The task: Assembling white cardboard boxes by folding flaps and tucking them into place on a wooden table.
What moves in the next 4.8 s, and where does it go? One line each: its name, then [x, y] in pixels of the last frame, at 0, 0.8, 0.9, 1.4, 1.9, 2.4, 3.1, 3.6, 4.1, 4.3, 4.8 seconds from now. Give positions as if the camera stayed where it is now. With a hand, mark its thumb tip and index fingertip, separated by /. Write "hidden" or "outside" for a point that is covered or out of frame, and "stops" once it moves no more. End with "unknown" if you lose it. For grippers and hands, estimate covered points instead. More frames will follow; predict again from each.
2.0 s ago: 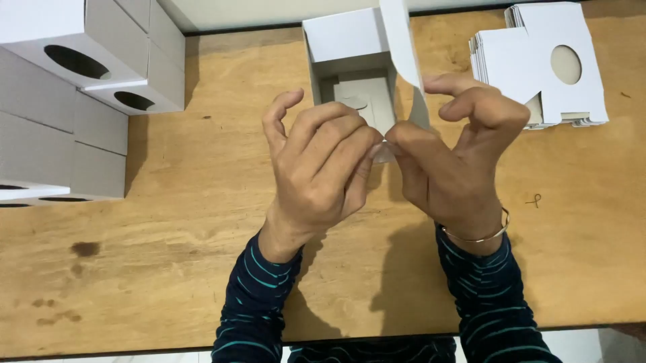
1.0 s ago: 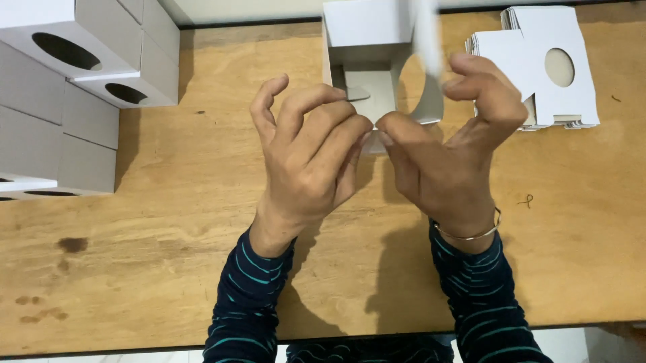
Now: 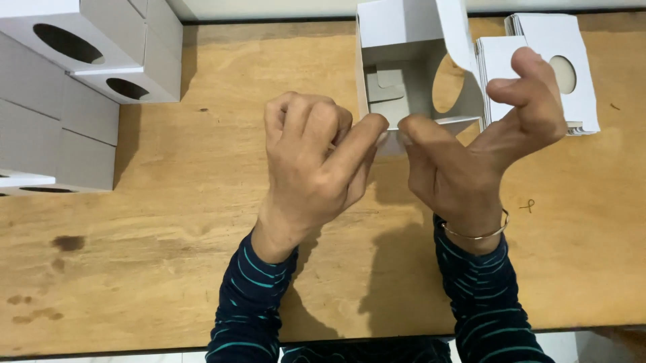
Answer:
white cardboard box with oval window: [416, 76] [423, 69] [426, 70] [423, 74] [406, 82] [376, 84] [390, 85] [436, 87] [412, 93] [423, 108] [416, 106]
left hand: [369, 123]/[375, 124] [367, 127]/[379, 127] [368, 127]/[383, 127] [385, 135]/[382, 135] [375, 129]/[382, 135] [381, 126]/[384, 131] [404, 139]/[382, 130] [419, 172]/[379, 89] [395, 159]/[324, 52] [397, 176]/[343, 66] [401, 160]/[389, 119]
right hand: [424, 115]/[406, 132] [408, 112]/[396, 132] [407, 112]/[397, 134] [419, 125]/[402, 134] [415, 131]/[403, 135] [422, 138]/[408, 129] [431, 124]/[428, 134] [460, 121]/[450, 110] [440, 132]/[467, 92] [433, 144]/[458, 110] [412, 153]/[420, 119]

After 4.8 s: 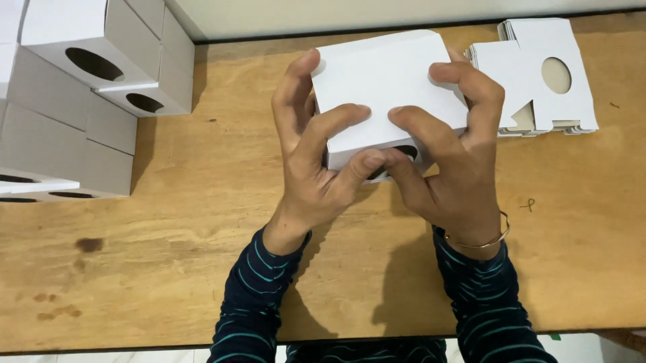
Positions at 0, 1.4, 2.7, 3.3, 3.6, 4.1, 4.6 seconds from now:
white cardboard box with oval window: [389, 101] [385, 126] [387, 129] [378, 126] [380, 126] [375, 130] [376, 130]
left hand: [378, 151]/[367, 114] [371, 162]/[364, 137] [382, 166]/[379, 157] [376, 165]/[373, 149] [377, 165]/[376, 150] [371, 174]/[370, 157] [366, 170]/[368, 151]
right hand: [387, 144]/[393, 113] [396, 156]/[414, 141] [400, 158]/[400, 148] [401, 158]/[404, 147] [400, 156]/[405, 148] [408, 168]/[425, 162] [419, 167]/[432, 160]

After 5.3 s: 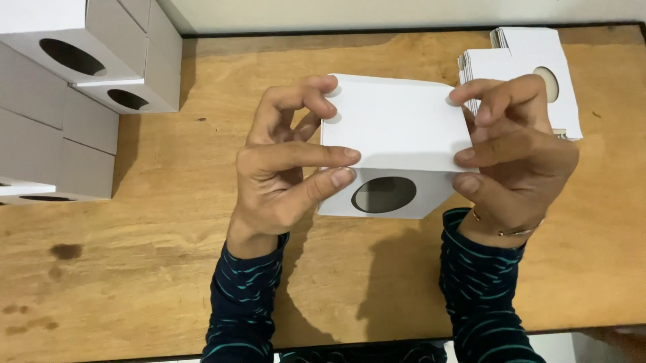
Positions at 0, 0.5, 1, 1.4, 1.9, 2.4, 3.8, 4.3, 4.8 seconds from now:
white cardboard box with oval window: [392, 143] [392, 143] [376, 139] [386, 143] [400, 109] [398, 189] [381, 181] [369, 181] [358, 177]
left hand: [351, 172]/[350, 160] [359, 183]/[356, 176] [345, 157]/[334, 87] [364, 174]/[347, 101] [409, 190]/[396, 102] [359, 148]/[380, 128] [391, 155]/[394, 151] [371, 150]/[371, 143] [372, 139]/[384, 145]
right hand: [455, 175]/[462, 160] [441, 180]/[461, 175] [398, 194]/[425, 197] [424, 179]/[487, 95] [411, 129]/[427, 118] [467, 132]/[480, 94] [403, 149]/[404, 148] [425, 141]/[431, 133] [398, 138]/[393, 149]

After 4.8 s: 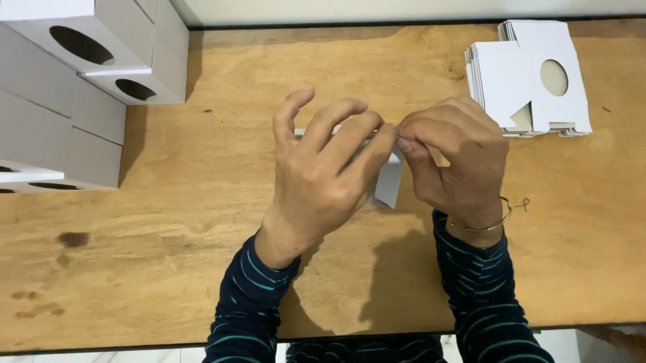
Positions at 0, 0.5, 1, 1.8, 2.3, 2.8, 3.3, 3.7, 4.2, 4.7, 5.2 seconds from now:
white cardboard box with oval window: [363, 166] [363, 160] [374, 164] [388, 160] [398, 163] [395, 166] [389, 164] [380, 170] [385, 181] [383, 186] [375, 176]
left hand: [378, 127]/[389, 133] [378, 128]/[385, 138] [371, 121]/[379, 131] [376, 127]/[376, 129] [395, 138]/[390, 134] [391, 142]/[388, 139] [391, 147]/[385, 141] [389, 149]/[377, 148] [393, 150]/[387, 143] [391, 153]/[389, 147] [388, 145]/[386, 143]
right hand: [404, 127]/[399, 140] [394, 135]/[392, 134] [401, 129]/[398, 131] [422, 121]/[419, 126] [419, 127]/[422, 135] [417, 127]/[422, 144] [410, 128]/[404, 146] [411, 126]/[405, 151] [402, 131]/[405, 142] [402, 142]/[402, 145] [393, 135]/[396, 138]

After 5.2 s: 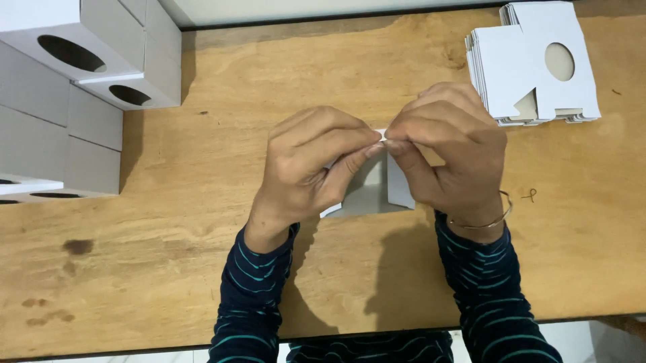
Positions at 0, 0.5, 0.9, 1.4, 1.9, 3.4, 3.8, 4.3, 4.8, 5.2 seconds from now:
white cardboard box with oval window: [369, 176] [369, 174] [372, 175] [364, 173] [383, 160] [376, 150] [353, 115] [352, 98] [348, 93] [347, 93]
left hand: [381, 144]/[380, 142] [378, 144]/[375, 138] [370, 135]/[365, 136] [366, 133]/[374, 138] [379, 130]/[377, 127] [339, 115]/[332, 115] [323, 86]/[325, 83] [318, 96]/[326, 85] [299, 115]/[321, 103] [301, 116]/[317, 112]
right hand: [387, 133]/[390, 136] [411, 130]/[415, 130] [414, 125]/[416, 124] [384, 133]/[389, 133] [404, 131]/[409, 122] [443, 88]/[446, 90] [404, 85]/[402, 89] [391, 90]/[385, 92] [382, 104]/[375, 104] [383, 101]/[374, 105]

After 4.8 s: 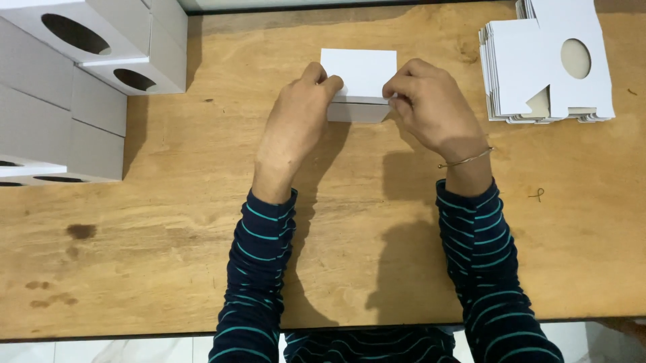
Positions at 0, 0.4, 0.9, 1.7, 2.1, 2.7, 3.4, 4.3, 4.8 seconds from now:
white cardboard box with oval window: [358, 85] [357, 84] [357, 83] [358, 83] [357, 83] [360, 93] [381, 99] [372, 91] [266, 106]
left hand: [307, 105]/[330, 94] [308, 107]/[325, 104] [312, 109]/[326, 105] [330, 112]/[326, 107] [342, 121]/[332, 104] [352, 122]/[344, 91] [384, 155]/[371, 82] [369, 106]/[357, 89] [279, 149]/[253, 109]
right hand: [392, 97]/[385, 97] [393, 94]/[384, 98] [391, 95]/[385, 102] [388, 95]/[383, 103] [370, 110]/[388, 98] [373, 109]/[392, 85] [369, 140]/[365, 133] [387, 108]/[404, 45] [283, 135]/[296, 50]

